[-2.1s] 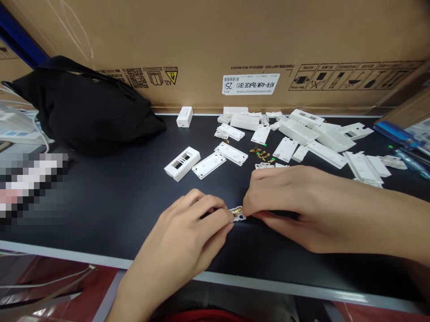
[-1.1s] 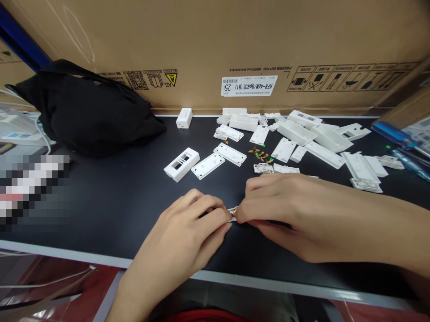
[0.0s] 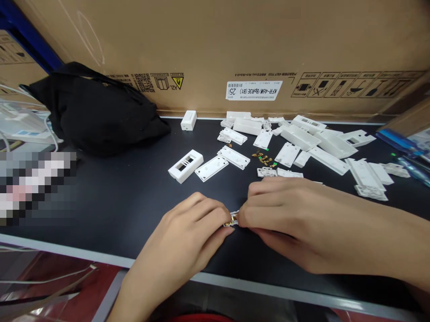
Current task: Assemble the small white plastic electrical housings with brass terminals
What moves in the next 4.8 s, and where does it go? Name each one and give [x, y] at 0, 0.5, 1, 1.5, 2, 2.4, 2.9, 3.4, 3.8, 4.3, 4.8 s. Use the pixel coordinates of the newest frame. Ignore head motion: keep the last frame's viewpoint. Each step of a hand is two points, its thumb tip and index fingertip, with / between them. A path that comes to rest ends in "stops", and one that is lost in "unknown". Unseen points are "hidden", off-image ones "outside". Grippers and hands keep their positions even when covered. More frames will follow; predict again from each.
left hand: [230, 227]/[229, 229] [229, 226]/[233, 228] [229, 227]/[233, 227] [228, 227]/[233, 227] [229, 227]/[232, 226] [228, 227]/[232, 228] [228, 227]/[234, 225] [231, 228]/[238, 226] [231, 231]/[239, 225] [232, 231]/[240, 223] [231, 230]/[238, 219]
right hand: [261, 222]/[265, 242] [268, 219]/[259, 231] [259, 226]/[258, 241] [260, 227]/[258, 239] [261, 228]/[260, 240] [257, 225]/[258, 237] [285, 184]/[259, 195] [329, 148]/[313, 149] [343, 130]/[345, 128] [336, 121]/[353, 123] [341, 125]/[352, 118]

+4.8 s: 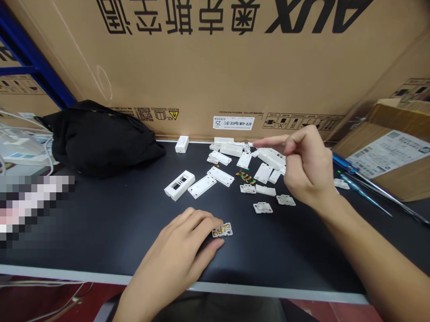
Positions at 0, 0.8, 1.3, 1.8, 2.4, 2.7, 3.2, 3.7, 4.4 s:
small white terminal block cover: [248, 189] [248, 189] [248, 189] [248, 188] [238, 196] [238, 196] [234, 200] [224, 241] [226, 249]
left hand: [218, 238]/[224, 228] [214, 235]/[217, 221] [214, 238]/[217, 227] [213, 239]/[220, 229] [213, 238]/[221, 228] [213, 238]/[221, 227] [215, 236]/[218, 215] [209, 239]/[218, 233] [208, 249]/[219, 243]
right hand: [285, 155]/[286, 153] [291, 164]/[289, 158] [292, 184]/[287, 179] [254, 189]/[249, 185] [243, 197]/[237, 190] [245, 197]/[241, 188] [234, 207]/[232, 203] [219, 256]/[220, 243] [226, 256]/[228, 252]

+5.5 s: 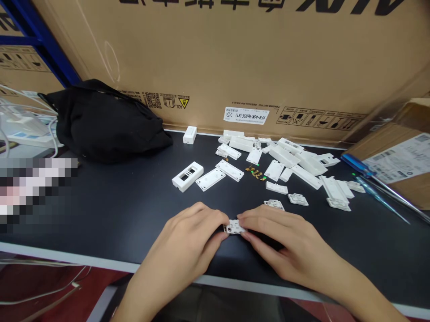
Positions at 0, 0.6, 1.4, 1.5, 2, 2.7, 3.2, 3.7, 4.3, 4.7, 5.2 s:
small white terminal block with brass contacts: [231, 231] [233, 229] [235, 230] [235, 230] [236, 248] [239, 289] [246, 251] [246, 251] [254, 240] [249, 235] [245, 234]
small white terminal block cover: [234, 226] [234, 224] [234, 223] [234, 224] [235, 240] [239, 276] [247, 243] [246, 244] [255, 233] [250, 228] [246, 228]
flat white base plate with corner holes: [210, 179] [210, 179] [210, 179] [210, 179] [210, 179] [210, 179] [212, 178] [215, 203] [231, 231] [235, 239] [236, 239]
left hand: [224, 231]/[229, 229] [226, 231]/[229, 235] [227, 231]/[229, 237] [227, 230]/[230, 237] [226, 251]/[227, 260] [232, 292]/[230, 301] [214, 216]/[216, 203] [205, 214]/[214, 212] [217, 235]/[223, 236] [225, 245]/[221, 236] [229, 251]/[221, 236]
right hand: [248, 234]/[238, 229] [246, 231]/[238, 229] [245, 229]/[241, 234] [245, 229]/[240, 233] [248, 251]/[240, 252] [259, 303]/[245, 289] [258, 260]/[253, 255] [258, 262]/[254, 257] [260, 250]/[259, 245] [258, 244]/[254, 237] [256, 241]/[248, 234]

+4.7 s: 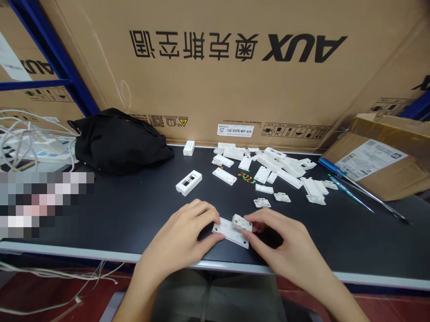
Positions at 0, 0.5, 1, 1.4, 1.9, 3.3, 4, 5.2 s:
small white terminal block with brass contacts: [241, 226] [238, 226] [232, 231] [228, 231] [224, 222] stops
small white terminal block cover: [243, 222] [239, 222] [233, 227] [229, 227] [224, 218] stops
flat white base plate with corner holes: [230, 233] [231, 232] [230, 233] [229, 233] [223, 224] stops
white housing with rectangular openings: [189, 182] [189, 182] [189, 182] [189, 182] [189, 182] [237, 194] [245, 198] [235, 192]
left hand: [222, 234]/[218, 228] [225, 238]/[218, 227] [225, 238]/[225, 228] [224, 234]/[220, 233] [214, 224]/[213, 216] [226, 204]/[233, 196] [229, 175]/[229, 173] [227, 203]/[228, 186]
right hand: [247, 230]/[244, 225] [245, 227]/[239, 223] [238, 231]/[231, 228] [237, 230]/[235, 238] [230, 223]/[225, 216] [252, 171]/[252, 172] [261, 185]/[259, 182] [258, 180]/[253, 174]

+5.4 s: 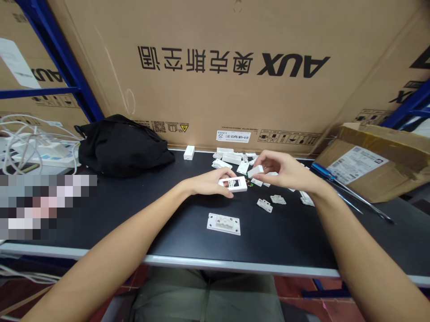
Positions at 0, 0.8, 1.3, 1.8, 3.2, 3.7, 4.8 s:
white housing with rectangular openings: [233, 184] [232, 174] [231, 176] [233, 177] [230, 168] stops
small white plastic flap: [255, 171] [247, 168] [245, 170] [248, 171] [237, 166] stops
left hand: [233, 197]/[234, 183] [237, 173]/[239, 174] [234, 176]/[242, 172] [238, 177]/[241, 172] [233, 172]/[231, 163] stops
right hand: [253, 177]/[256, 169] [249, 173]/[250, 168] [246, 175]/[245, 171] [247, 178]/[238, 168] [236, 171]/[235, 165] [240, 172]/[236, 167] [234, 172]/[232, 163]

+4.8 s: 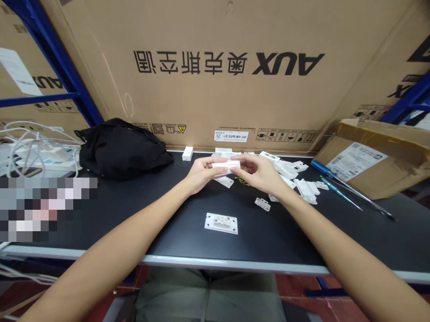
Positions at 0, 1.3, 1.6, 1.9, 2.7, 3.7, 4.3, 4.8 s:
white housing with rectangular openings: [226, 166] [224, 165] [222, 165] [225, 170] [225, 174] [226, 168] [232, 180] [223, 172]
small white plastic flap: [234, 164] [237, 166] [241, 166] [239, 166] [231, 170] [231, 166] [238, 181] [230, 171]
left hand: [228, 170]/[227, 162] [226, 164]/[223, 159] [223, 160]/[223, 160] [224, 159]/[226, 163] [228, 165]/[229, 165] [227, 168]/[225, 163] [234, 188]/[234, 175] [225, 169]/[225, 167]
right hand: [230, 171]/[228, 163] [246, 170]/[230, 164] [243, 170]/[237, 165] [239, 168]/[239, 165] [230, 172]/[229, 171] [236, 163]/[236, 164] [272, 182]/[260, 183] [255, 177]/[249, 178]

